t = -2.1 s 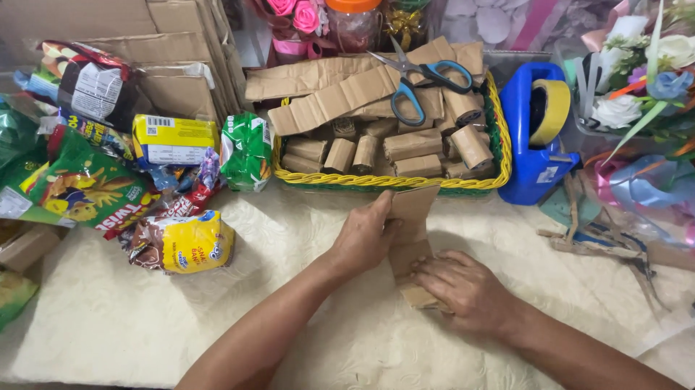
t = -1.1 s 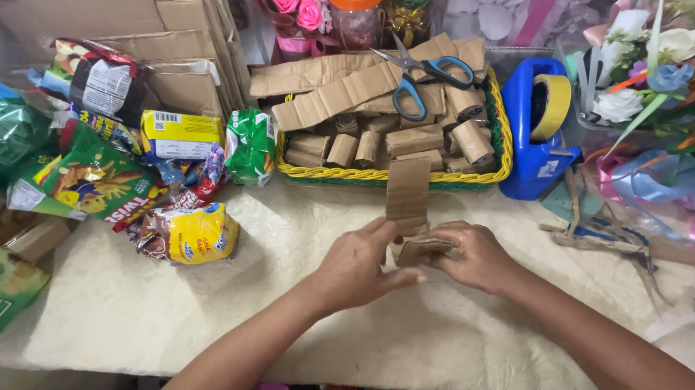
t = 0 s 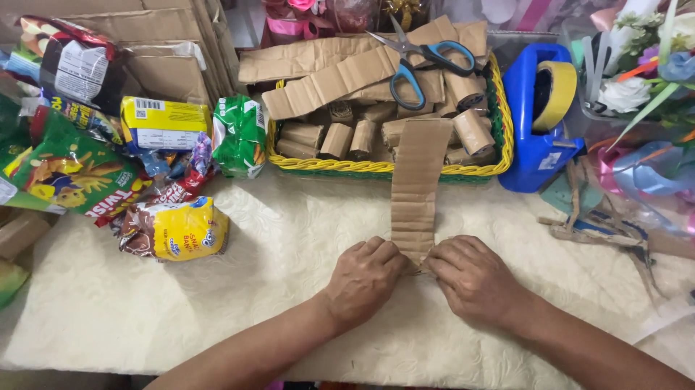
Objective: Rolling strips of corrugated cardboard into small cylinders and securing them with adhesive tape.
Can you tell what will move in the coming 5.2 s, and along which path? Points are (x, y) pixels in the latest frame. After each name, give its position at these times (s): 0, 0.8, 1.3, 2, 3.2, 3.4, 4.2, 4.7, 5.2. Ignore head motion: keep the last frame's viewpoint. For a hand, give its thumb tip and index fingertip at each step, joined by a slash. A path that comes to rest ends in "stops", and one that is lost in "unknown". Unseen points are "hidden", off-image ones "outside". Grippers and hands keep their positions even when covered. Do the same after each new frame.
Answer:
left hand: (398, 258)/(400, 266) (402, 267)/(400, 269) (407, 275)/(399, 277) (402, 277)/(391, 276) (411, 272)/(411, 277) (408, 273)/(409, 278) (423, 266)/(402, 262) (397, 263)/(409, 259) (400, 250)/(402, 252)
right hand: (439, 270)/(426, 263) (433, 273)/(430, 272) (436, 276)/(431, 278) (426, 275)/(430, 278) (428, 266)/(438, 274) (433, 272)/(437, 268) (428, 262)/(414, 254) (426, 257)/(437, 266) (434, 261)/(435, 259)

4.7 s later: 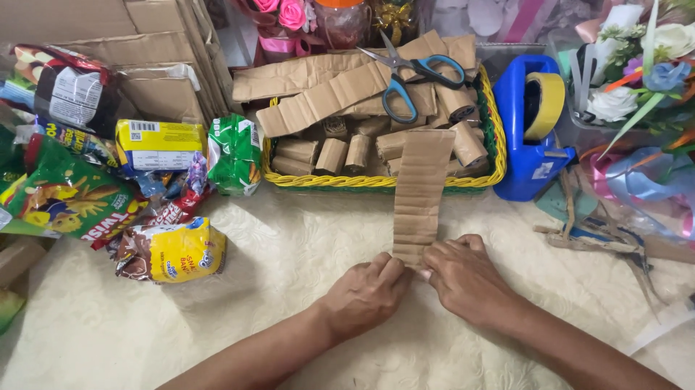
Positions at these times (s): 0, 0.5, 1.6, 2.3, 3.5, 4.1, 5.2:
corrugated cardboard strip: (419, 200) (416, 198) (414, 198) (414, 205) (417, 203) (422, 216) (409, 230)
left hand: (394, 277)/(405, 272) (397, 263)/(398, 264) (397, 249)/(397, 250) (405, 257)/(400, 258) (405, 251)/(401, 254) (408, 277)/(417, 272) (413, 278)/(409, 279)
right hand: (423, 269)/(434, 278) (430, 273)/(431, 271) (424, 259)/(428, 257) (429, 255)/(434, 261) (429, 255)/(434, 257) (432, 267)/(440, 272) (436, 279)/(438, 281)

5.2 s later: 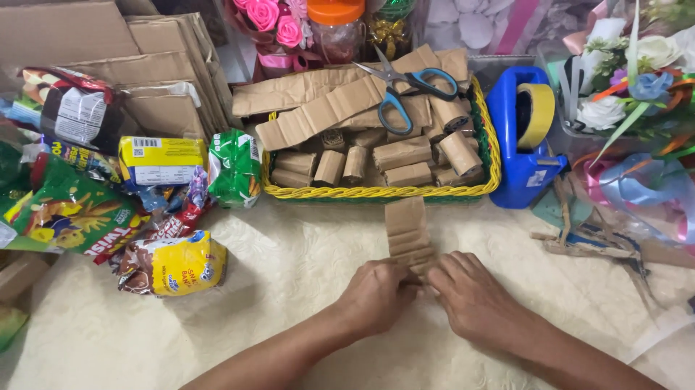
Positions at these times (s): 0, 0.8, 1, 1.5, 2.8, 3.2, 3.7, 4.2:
corrugated cardboard strip: (408, 238) (406, 246) (407, 255) (403, 249) (390, 233) (397, 234) (414, 216) (436, 210)
left hand: (413, 286)/(410, 287) (404, 282)/(409, 274) (410, 294)/(410, 285) (388, 279)/(391, 260) (380, 255)/(380, 225) (410, 250)/(392, 221) (428, 220)/(396, 204) (464, 240)/(459, 192)
right hand: (436, 287)/(438, 288) (432, 293)/(431, 279) (436, 295)/(432, 287) (423, 264)/(425, 263) (400, 242)/(393, 217) (416, 233)/(409, 243) (438, 222)/(415, 206) (454, 224)/(452, 233)

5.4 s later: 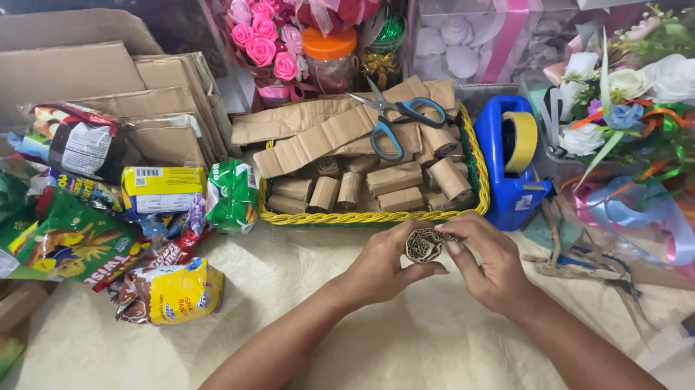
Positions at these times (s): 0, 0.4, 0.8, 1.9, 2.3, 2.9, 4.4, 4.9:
corrugated cardboard strip: (425, 245) (427, 246) (420, 238) (415, 257) (355, 249) (232, 238) (398, 244) (393, 249)
left hand: (440, 269)/(434, 228) (441, 271)/(437, 224) (434, 265)/(430, 229) (421, 276)/(411, 252) (379, 261)/(365, 244) (281, 244)/(277, 239) (419, 265)/(407, 235) (415, 266)/(408, 229)
right hand: (451, 241)/(437, 228) (453, 237)/(438, 227) (446, 245)/(432, 220) (443, 257)/(428, 234) (435, 260)/(428, 252) outside (614, 271)/(588, 254) (654, 264)/(616, 250)

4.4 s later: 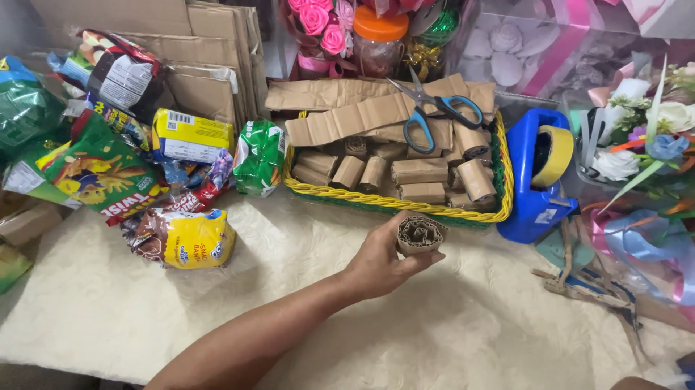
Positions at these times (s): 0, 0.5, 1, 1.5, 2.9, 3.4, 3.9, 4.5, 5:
corrugated cardboard strip: (419, 234) (414, 238) (412, 236) (419, 246) (384, 204) (381, 196) (383, 196) (385, 191) (394, 201)
blue and black scissors: (430, 108) (430, 108) (430, 108) (430, 108) (430, 108) (422, 104) (426, 108) (485, 237) (478, 266)
left hand: (437, 258)/(430, 227) (433, 258)/(431, 221) (403, 215)/(422, 230) (410, 229)/(440, 227) (389, 204)/(407, 208) (375, 195)/(412, 204) (363, 183)/(422, 209) (354, 168)/(422, 207) (366, 173)/(425, 227)
right hand: (625, 299)/(601, 279) (664, 300)/(627, 281) unknown

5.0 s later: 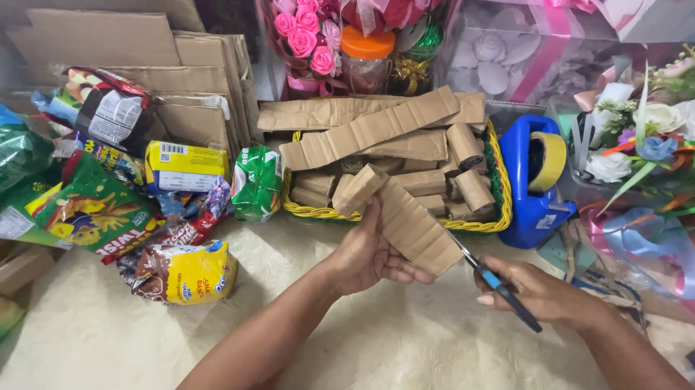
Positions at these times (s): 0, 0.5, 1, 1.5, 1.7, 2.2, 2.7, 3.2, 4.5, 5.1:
corrugated cardboard strip: (399, 217) (412, 229) (415, 231) (415, 230) (416, 230) (424, 245) (427, 253) (431, 257) (445, 282) (463, 301)
blue and black scissors: (486, 275) (494, 292) (502, 304) (499, 302) (496, 303) (489, 301) (489, 301) (499, 307) (499, 316) (510, 320)
left hand: (369, 192)/(431, 240) (387, 204)/(438, 261) (391, 208)/(444, 258) (396, 211)/(442, 257) (404, 216)/(439, 265) (427, 246)/(438, 251) (429, 252)/(437, 260) (422, 243)/(424, 238) (426, 250)/(422, 262) (444, 263)/(451, 269)
right hand: (478, 299)/(479, 291) (479, 311)/(497, 310) (485, 328)/(505, 321) (481, 322)/(516, 324) (477, 321)/(509, 328) (472, 318)/(497, 322) (471, 317)/(496, 320) (482, 325)/(491, 330) (509, 342)/(503, 332) (520, 341)/(519, 341)

